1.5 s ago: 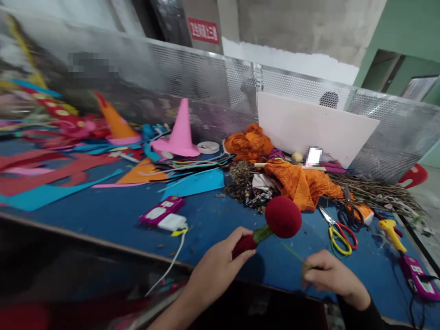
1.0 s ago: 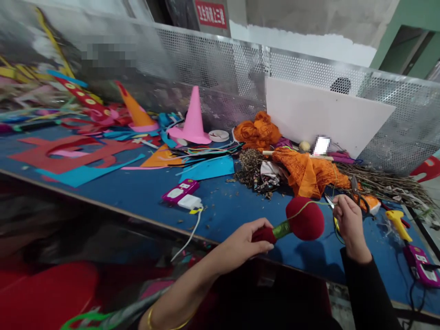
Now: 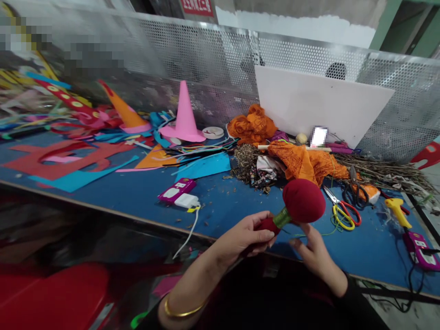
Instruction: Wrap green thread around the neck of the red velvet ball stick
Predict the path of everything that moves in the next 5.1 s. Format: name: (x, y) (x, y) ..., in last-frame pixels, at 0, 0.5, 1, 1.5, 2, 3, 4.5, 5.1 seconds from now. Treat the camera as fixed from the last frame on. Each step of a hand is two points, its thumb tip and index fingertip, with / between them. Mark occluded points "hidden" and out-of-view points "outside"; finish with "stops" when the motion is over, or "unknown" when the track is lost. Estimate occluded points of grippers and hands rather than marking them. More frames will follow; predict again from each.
red velvet ball stick: (269, 225) (272, 231) (278, 234) (278, 230) (282, 232) (287, 207) (294, 194) (300, 197)
green thread: (323, 234) (300, 250) (319, 237) (321, 237) (294, 225) (305, 225) (328, 188) (325, 185)
left hand: (277, 234)/(275, 227) (283, 242)/(281, 236) (289, 245)/(286, 240) (284, 239)/(285, 232) (284, 239)/(284, 237) (286, 210)/(286, 207) (294, 195)/(298, 191) (298, 198)/(304, 194)
right hand: (293, 238)/(289, 220) (310, 252)/(298, 269) (301, 254)/(298, 275) (291, 266)/(286, 282) (287, 211)/(280, 222) (294, 191)/(291, 200) (345, 187)/(344, 193) (345, 187)/(343, 192)

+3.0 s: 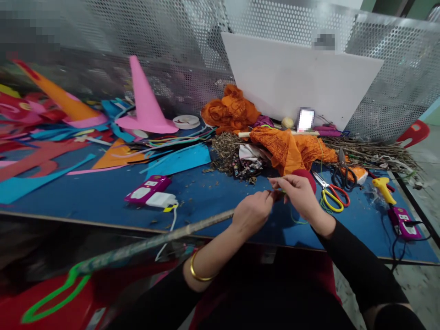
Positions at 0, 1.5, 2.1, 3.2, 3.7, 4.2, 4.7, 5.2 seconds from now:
red velvet ball stick: (274, 195) (282, 181) (288, 184) (292, 169) (286, 175) (288, 173) (293, 176) (294, 175)
green thread: (291, 213) (316, 172) (314, 170) hidden (302, 178) (300, 169) (300, 177) (300, 176)
left hand: (272, 199)/(273, 196) (282, 183)/(286, 178) (286, 186)/(292, 180) (295, 177)/(301, 170) (290, 181)/(297, 173) (289, 177)/(296, 172) (290, 180)/(296, 171) (294, 177)/(298, 174)
right hand: (278, 179)/(275, 188) (333, 171)/(332, 176) (334, 170)/(332, 175) unknown

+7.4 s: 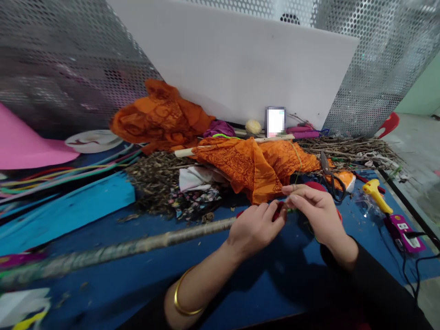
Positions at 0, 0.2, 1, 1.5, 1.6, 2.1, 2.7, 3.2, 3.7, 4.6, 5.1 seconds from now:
red velvet ball stick: (278, 210) (275, 204) (270, 219) (270, 223) (271, 223) (257, 201) (270, 200) (273, 203) (276, 211) (282, 212) (279, 205)
green thread: (289, 200) (299, 194) (288, 211) (287, 205) (287, 205) (279, 196) (276, 210) (276, 207) (283, 205) (285, 199) (286, 195)
left hand: (280, 213)/(283, 210) (274, 209)/(280, 204) (267, 216)/(276, 209) (269, 221)/(276, 213) (268, 222)/(277, 217) (257, 201)/(265, 190) (270, 204)/(273, 196) (274, 210)/(277, 203) (277, 216)/(278, 217) (279, 218)/(279, 215) (276, 212)/(277, 210)
right hand: (292, 196)/(288, 201) (315, 188)/(312, 196) (285, 205)/(274, 196) (287, 201)/(287, 207) (288, 200)/(288, 204) (277, 210)/(275, 219) (268, 231)/(277, 249) (272, 230)/(273, 245) (284, 208)/(282, 221) (286, 197)/(277, 203) (286, 195)/(281, 205)

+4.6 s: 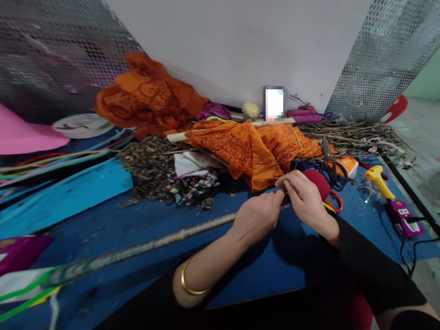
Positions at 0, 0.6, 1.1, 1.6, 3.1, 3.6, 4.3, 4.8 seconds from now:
red velvet ball stick: (282, 197) (278, 190) (260, 195) (254, 190) (271, 186) (281, 201) stops
green thread: (285, 184) (286, 180) (294, 169) (282, 186) (274, 206) (280, 199) (287, 195) (287, 213)
left hand: (279, 203)/(279, 200) (276, 198)/(277, 195) (261, 202)/(267, 194) (260, 197)/(266, 187) (270, 191)/(275, 191) (278, 203)/(281, 204) (278, 207)/(278, 202) (278, 204)/(277, 207)
right hand: (286, 183)/(276, 188) (286, 180)/(280, 190) (318, 153)/(317, 165) (269, 205)/(269, 201) (283, 201)/(290, 217) (284, 191)/(284, 208) (288, 196)/(284, 210) (290, 205)/(295, 222)

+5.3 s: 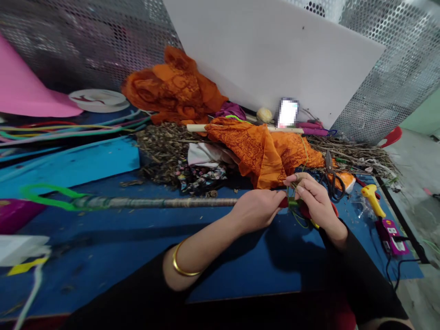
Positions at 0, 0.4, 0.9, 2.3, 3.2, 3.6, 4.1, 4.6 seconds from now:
red velvet ball stick: (283, 203) (285, 200) (284, 200) (264, 194) (277, 189) (278, 191) (282, 205) (291, 213)
green thread: (294, 207) (297, 205) (297, 208) (289, 194) (285, 203) (284, 207) (295, 199) (298, 197)
left hand: (280, 204)/(278, 203) (280, 203)/(284, 202) (279, 204)/(282, 204) (270, 204)/(275, 193) (278, 196)/(284, 185) (280, 198)/(284, 191) (277, 209)/(277, 208) (287, 213)/(290, 212)
right hand: (298, 187)/(298, 202) (299, 183)/(300, 198) (298, 183)/(299, 199) (277, 207)/(276, 202) (294, 204)/(295, 223) (300, 199)/(300, 219) (302, 185)/(293, 196) (303, 180)/(296, 187)

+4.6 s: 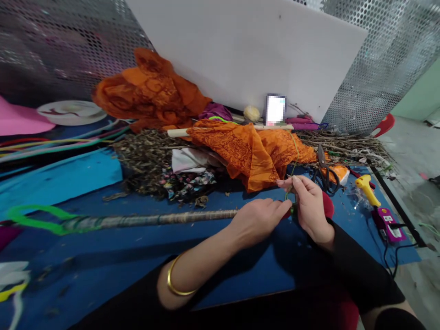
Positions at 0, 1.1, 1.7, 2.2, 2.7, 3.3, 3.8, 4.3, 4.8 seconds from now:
red velvet ball stick: (285, 211) (261, 187) (250, 190) (248, 184) (268, 189) (262, 183) (267, 192) (265, 200) (268, 196)
green thread: (289, 195) (290, 177) (278, 187) (270, 194) (277, 195) (278, 188) (282, 186) (280, 187) (278, 187)
left hand: (281, 212)/(284, 210) (259, 190)/(265, 183) (255, 198)/(264, 187) (255, 195)/(263, 182) (270, 197)/(273, 187) (264, 189)/(266, 181) (270, 195)/(268, 188) (258, 193)/(256, 197) (267, 201)/(267, 191)
right hand: (292, 177)/(286, 184) (303, 176)/(304, 187) unknown

